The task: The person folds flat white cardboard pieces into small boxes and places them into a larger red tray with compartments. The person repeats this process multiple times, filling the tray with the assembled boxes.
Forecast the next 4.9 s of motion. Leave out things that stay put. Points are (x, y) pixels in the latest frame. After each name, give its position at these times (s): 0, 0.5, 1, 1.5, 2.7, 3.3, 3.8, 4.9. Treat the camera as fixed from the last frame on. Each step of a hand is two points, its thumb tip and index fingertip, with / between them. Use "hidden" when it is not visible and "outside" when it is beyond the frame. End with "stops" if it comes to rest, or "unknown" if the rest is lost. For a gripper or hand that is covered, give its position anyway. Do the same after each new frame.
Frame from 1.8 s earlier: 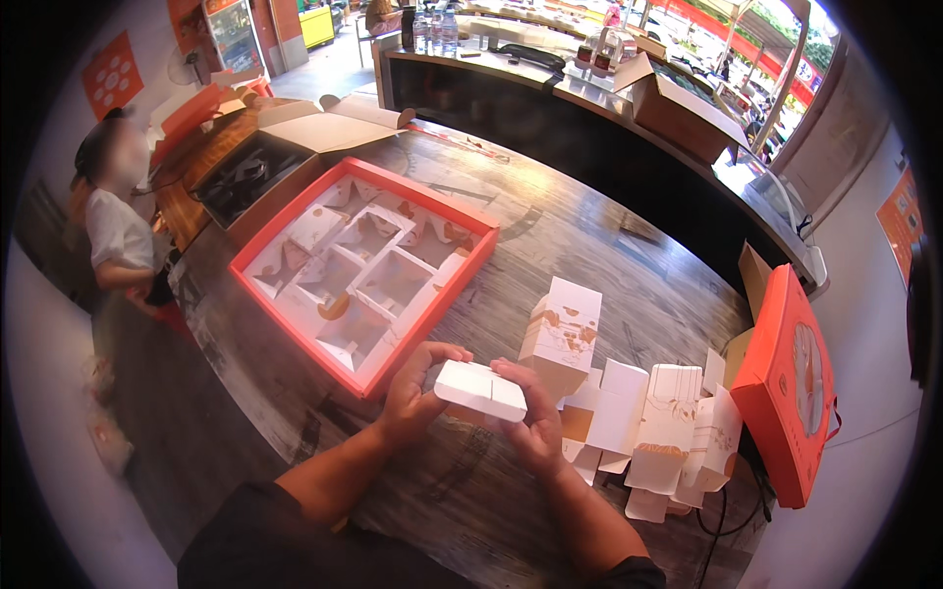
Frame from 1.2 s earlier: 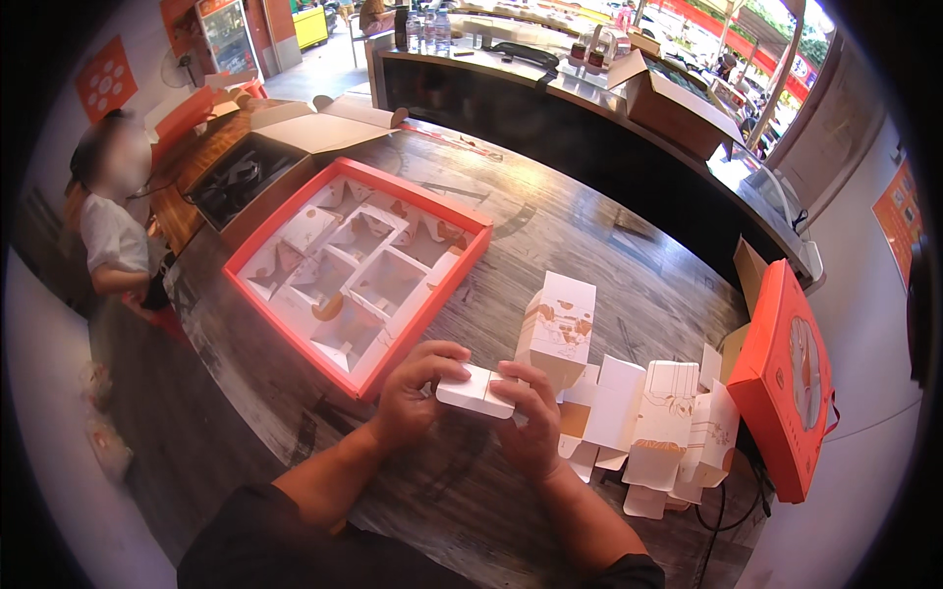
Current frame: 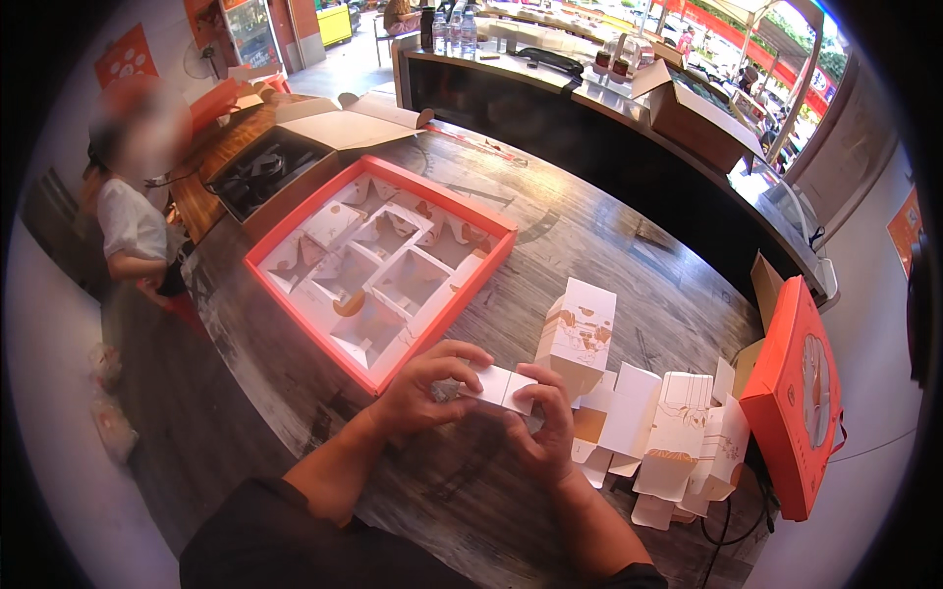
small white printed box: (500, 392) (498, 392) (494, 391) (502, 376) (294, 245) (300, 260) (301, 263) (301, 283)
left hand: (473, 407)/(476, 390) (478, 413)/(474, 394) (483, 413)/(478, 388) (474, 382)/(469, 358) (305, 256)/(272, 207) (298, 269)/(286, 224) (301, 275)/(287, 233) (318, 290)/(294, 258)
right hand: (509, 416)/(520, 398) (508, 413)/(519, 399) (509, 413)/(522, 385) (512, 408)/(547, 356) (488, 418)/(526, 360) (489, 419)/(526, 360) (491, 419)/(524, 362) (488, 418)/(514, 366)

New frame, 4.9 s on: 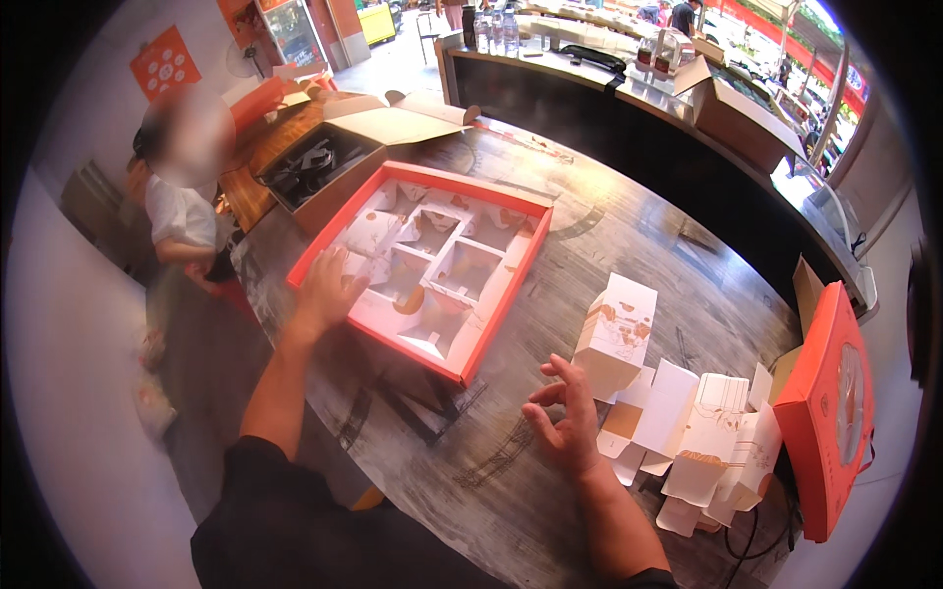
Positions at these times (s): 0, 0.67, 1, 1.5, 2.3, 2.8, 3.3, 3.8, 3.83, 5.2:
small white box with gold print: (617, 331) (617, 331) (607, 317) (500, 292) (556, 360) (564, 364) (555, 393) (546, 403) stops
left hand: (367, 278)/(344, 247) (650, 357)/(642, 278) (618, 332)/(624, 264) (510, 317)/(439, 224) (546, 381)/(523, 318) (545, 388)/(528, 329) (548, 387)/(549, 354) (540, 367)/(541, 349) (540, 368)/(542, 346) (553, 376)/(551, 338)
right hand: (525, 408)/(554, 358) (507, 420)/(513, 406) (507, 415)/(513, 400) (510, 415)/(524, 398) (592, 383)/(591, 367) (585, 405)/(614, 350) (583, 397)/(581, 371) (586, 386)/(591, 363) (586, 386)/(590, 363) (587, 383)/(593, 381)

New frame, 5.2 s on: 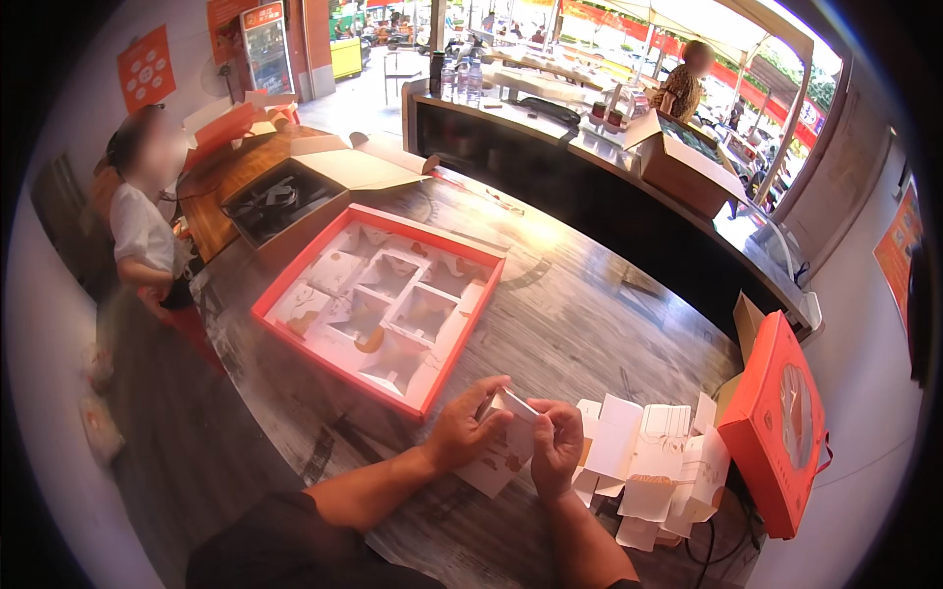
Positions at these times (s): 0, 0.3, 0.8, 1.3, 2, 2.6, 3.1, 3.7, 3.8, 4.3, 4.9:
small white box with gold print: (501, 440) (496, 441) (496, 441) (491, 445) (493, 456) (491, 458) (487, 461) (498, 466) (500, 464) (533, 432) (519, 404)
left hand: (507, 415)/(503, 381) (499, 418)/(493, 378) (494, 411)/(496, 380) (488, 401)/(503, 387) (502, 407)/(508, 407) (506, 414)/(511, 407) (503, 409)/(513, 408) (505, 414)/(516, 411) (503, 413)/(515, 409) (508, 450)/(514, 395) (501, 414)/(498, 369)
right hand: (539, 420)/(544, 418) (530, 416)/(532, 417) (523, 424)/(530, 419) (520, 427)/(524, 413) (533, 423)/(522, 417) (531, 427)/(526, 424) (522, 433)/(525, 427) (542, 415)/(531, 419) (540, 414)/(531, 419) (581, 404)/(544, 403) (529, 421)/(552, 384)

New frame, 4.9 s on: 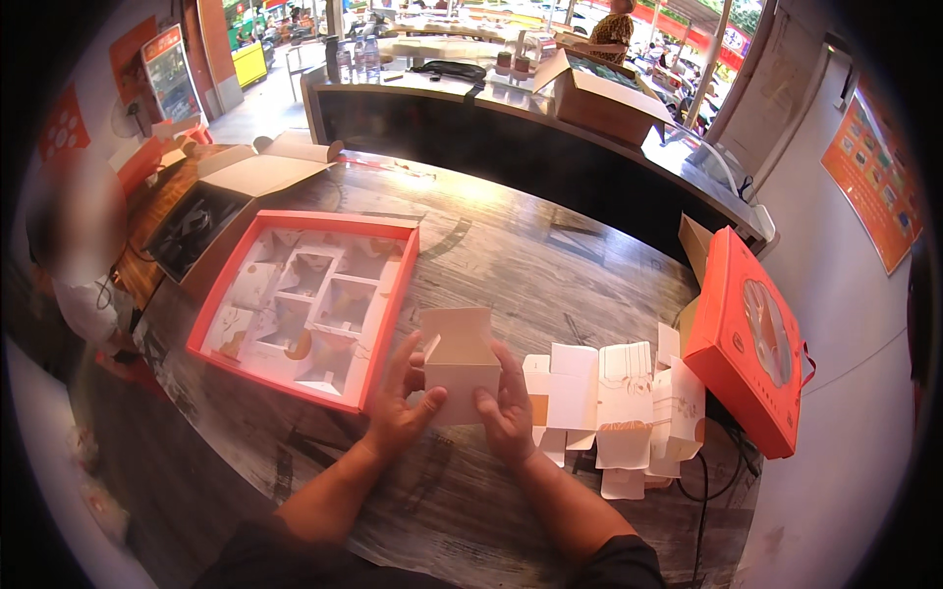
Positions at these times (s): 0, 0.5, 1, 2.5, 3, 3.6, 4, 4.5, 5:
small white box with gold print: (460, 375) (454, 398) (448, 385) (449, 384) (458, 379) (458, 377) (461, 369) (454, 367) (463, 366)
left hand: (442, 391)/(429, 345) (435, 385)/(432, 378) (431, 389)/(417, 358) (420, 386)/(428, 371) (430, 384)/(434, 348) (428, 387)/(429, 356) (438, 406)/(423, 360) (435, 404)/(408, 329) (443, 408)/(433, 359)
right hand: (475, 391)/(491, 347) (472, 390)/(474, 371) (469, 390)/(475, 369) (476, 390)/(475, 384) (471, 396)/(481, 350) (471, 401)/(503, 340) (479, 401)/(500, 337) (473, 411)/(496, 332) (481, 408)/(504, 327)

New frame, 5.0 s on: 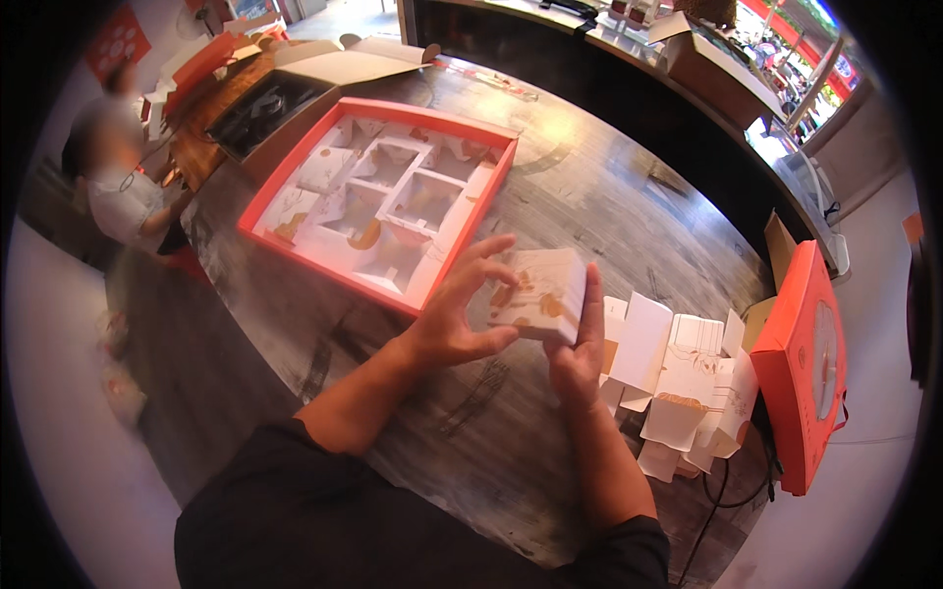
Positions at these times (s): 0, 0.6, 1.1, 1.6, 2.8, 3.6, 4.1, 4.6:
small white box with gold print: (539, 294) (510, 312) (345, 179) (355, 208) (355, 214) (348, 226) stops
left hand: (509, 334)/(511, 280) (482, 337)/(484, 299) (333, 206)/(336, 152) (331, 213)/(362, 169) (357, 239)/(363, 190) (352, 232)/(360, 190) (353, 232)/(358, 188) (361, 245)/(366, 194)
right hand: (547, 344)/(588, 265) (511, 361)/(558, 276) (488, 368)/(516, 290) (490, 365)/(516, 291) (490, 367)/(537, 292) (487, 353)/(527, 284) stops

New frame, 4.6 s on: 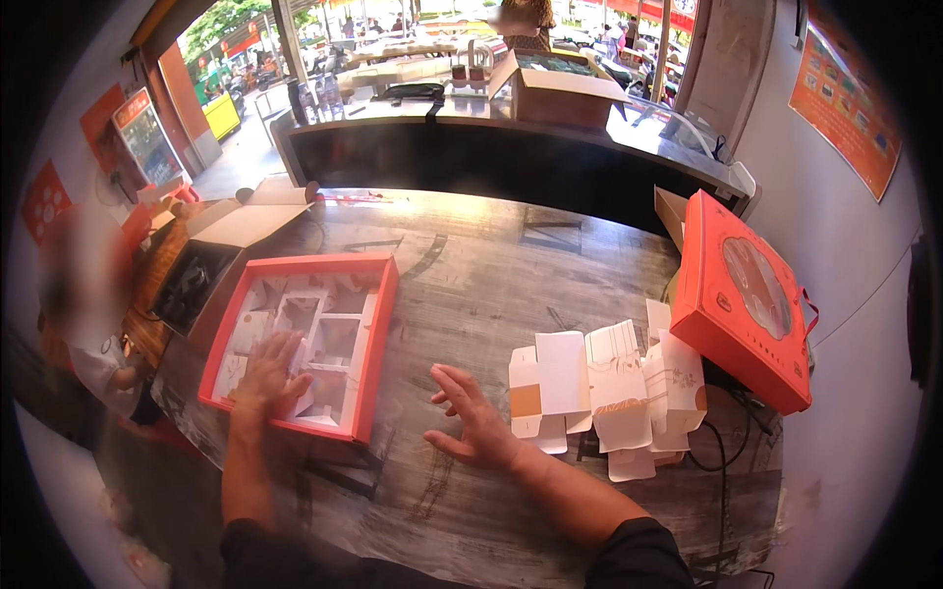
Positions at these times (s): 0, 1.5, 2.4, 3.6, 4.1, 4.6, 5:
small white box with gold print: (292, 368) (330, 359) stops
white carton with gold scalloped band: (617, 384) (617, 384) (603, 347) (429, 398) (427, 442) stops
left hand: (306, 383)/(296, 339) (507, 404)/(526, 366) (560, 367)/(587, 293) (418, 426)/(390, 376) (402, 424)/(403, 415) (404, 413)/(395, 387) (403, 411)/(405, 376)
right hand: (428, 439)/(434, 373) (416, 484)/(408, 473) (409, 481)/(397, 462) (456, 422)/(470, 362) (447, 428)/(443, 406) (449, 415)/(455, 387) (443, 426)/(446, 399)

